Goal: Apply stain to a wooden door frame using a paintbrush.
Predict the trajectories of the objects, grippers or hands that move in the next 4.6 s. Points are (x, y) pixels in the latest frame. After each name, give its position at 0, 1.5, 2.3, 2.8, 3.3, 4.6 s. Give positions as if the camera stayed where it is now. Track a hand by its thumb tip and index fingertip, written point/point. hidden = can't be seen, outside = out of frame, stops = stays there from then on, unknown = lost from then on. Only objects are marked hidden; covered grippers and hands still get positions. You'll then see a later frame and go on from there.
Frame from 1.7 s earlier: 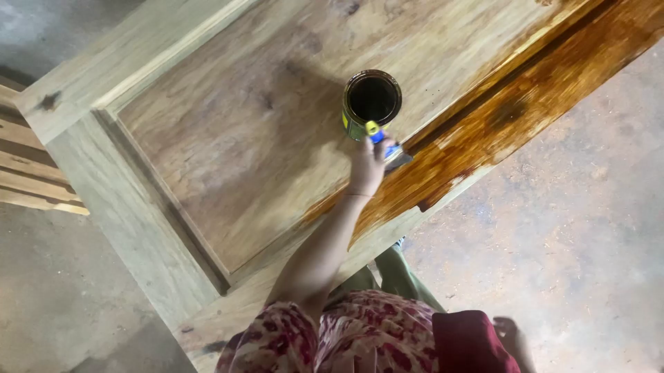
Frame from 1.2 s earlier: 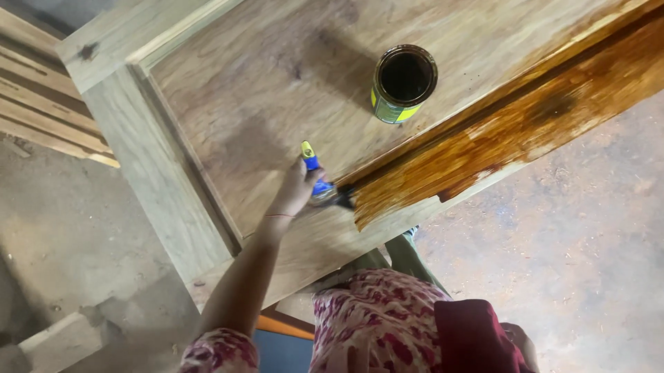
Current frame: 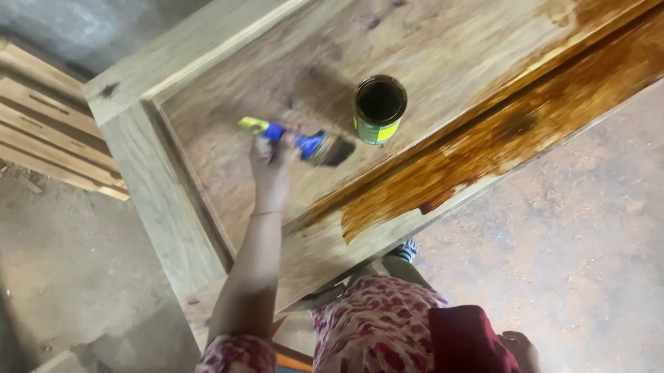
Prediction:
paintbrush with blue and yellow handle: (302, 143) (354, 91) (345, 86) (344, 94) (348, 85) (367, 199)
left hand: (291, 137)/(287, 130) (357, 89)/(356, 84) (343, 91)/(342, 84) (327, 96)/(322, 88) (318, 107)/(319, 107) (377, 222)/(354, 204)
right hand: (498, 336)/(504, 332) (496, 343)/(502, 340) (498, 333)/(498, 326) (488, 321)/(492, 318) (482, 291)/(484, 285) (367, 203)/(356, 192)

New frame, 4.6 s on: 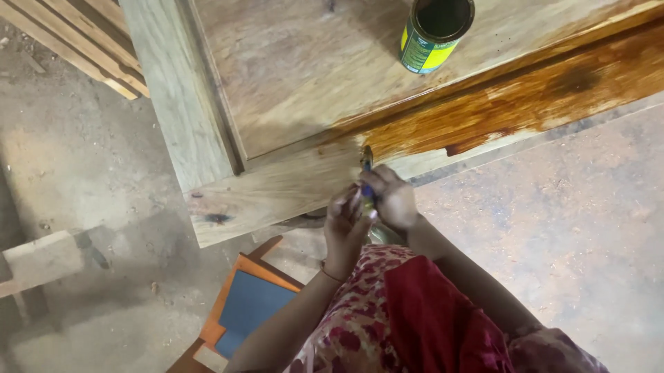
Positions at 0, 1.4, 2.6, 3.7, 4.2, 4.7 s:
paintbrush with blue and yellow handle: (367, 186) (389, 203) (454, 188) (463, 129) (490, 106) (606, 84)
left hand: (374, 213)/(354, 189) (298, 285)/(295, 275) (273, 307)/(271, 298) (272, 304)/(272, 296) (268, 312)/(267, 303) (261, 323)/(262, 314)
right hand: (365, 189)/(357, 175) (384, 208)/(383, 199) (449, 187)/(455, 182) (464, 131)/(463, 132) (478, 107)/(484, 108) (596, 78)/(611, 89)

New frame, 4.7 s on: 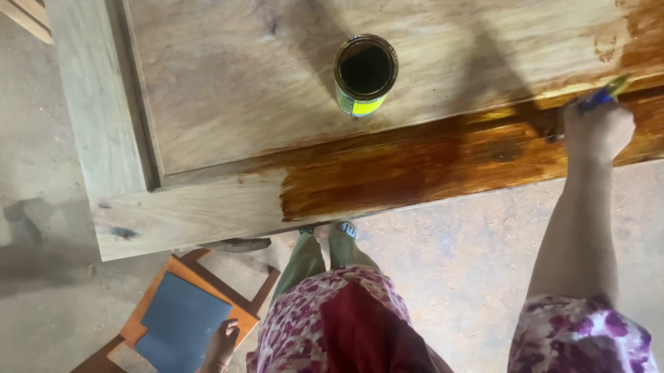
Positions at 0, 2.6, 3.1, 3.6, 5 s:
paintbrush with blue and yellow handle: (581, 108) (345, 189) (326, 157) (339, 142) (269, 156)
right hand: (573, 102)/(585, 113) (342, 198)/(339, 190) (312, 152)/(308, 155) (337, 143)/(340, 140) (270, 160)/(266, 154)

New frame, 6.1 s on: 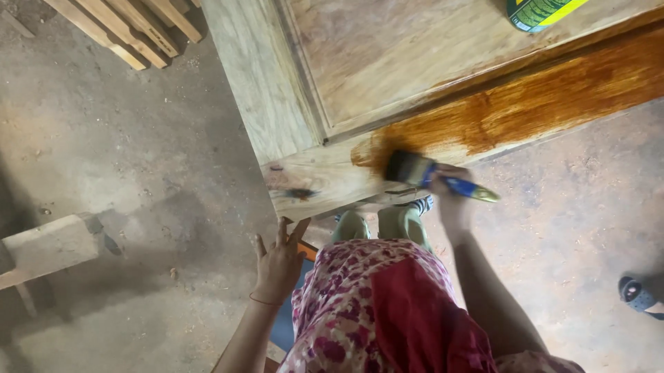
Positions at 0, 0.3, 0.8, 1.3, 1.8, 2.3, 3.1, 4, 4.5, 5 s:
paintbrush with blue and yellow handle: (436, 177) (500, 172) (495, 163) (468, 190) (629, 127) (628, 117) (573, 112) (587, 77) (537, 77) outside
left hand: (309, 254)/(298, 228) (309, 254)/(305, 219) (308, 254)/(311, 220) (308, 249)/(295, 240) (316, 247)/(302, 244) (319, 248)/(305, 247) (312, 243)/(301, 246) (307, 247)/(296, 237) (307, 248)/(296, 242) (310, 250)/(299, 243)
right hand: (431, 174)/(438, 176) (496, 165)/(500, 172) (500, 158)/(506, 157) (462, 179)/(473, 184) (634, 113)/(639, 120) (641, 106)/(660, 108) (573, 109)/(595, 105) (582, 70)/(593, 70) (537, 71)/(548, 69) outside

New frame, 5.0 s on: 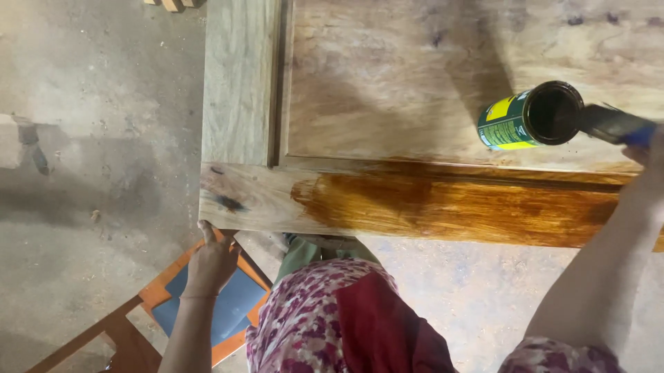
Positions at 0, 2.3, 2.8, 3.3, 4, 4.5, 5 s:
paintbrush with blue and yellow handle: (629, 130) hidden hidden hidden (309, 176) (191, 115) outside
left hand: (237, 248)/(228, 238) (223, 260)/(209, 241) (212, 242)/(203, 231) (175, 237)/(178, 227) (119, 205)/(130, 198) outside outside

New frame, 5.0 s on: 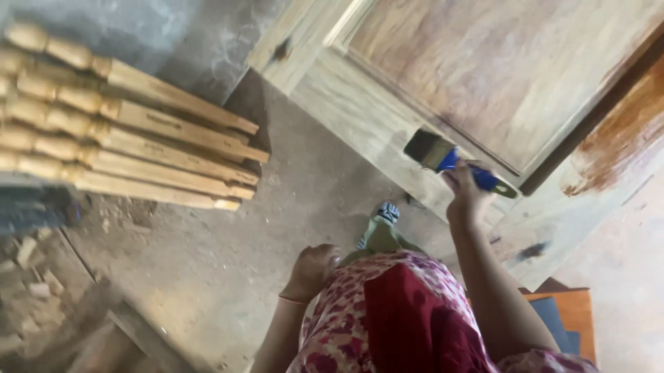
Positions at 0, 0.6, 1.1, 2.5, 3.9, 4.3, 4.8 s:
paintbrush with blue and yellow handle: (455, 164) (503, 200) (347, 99) (323, 103) (605, 182) (582, 135) outside
left hand: (339, 256)/(335, 252) (297, 157)/(304, 156) (257, 115)/(265, 114) (249, 122)/(255, 126) (307, 98)/(316, 90) (348, 82)/(360, 77) (336, 99)/(345, 89)
right hand: (463, 160)/(475, 165) (495, 200)/(508, 204) (341, 114)/(338, 102) (321, 112)/(318, 104) (605, 176)/(627, 181) (571, 134)/(582, 131) outside

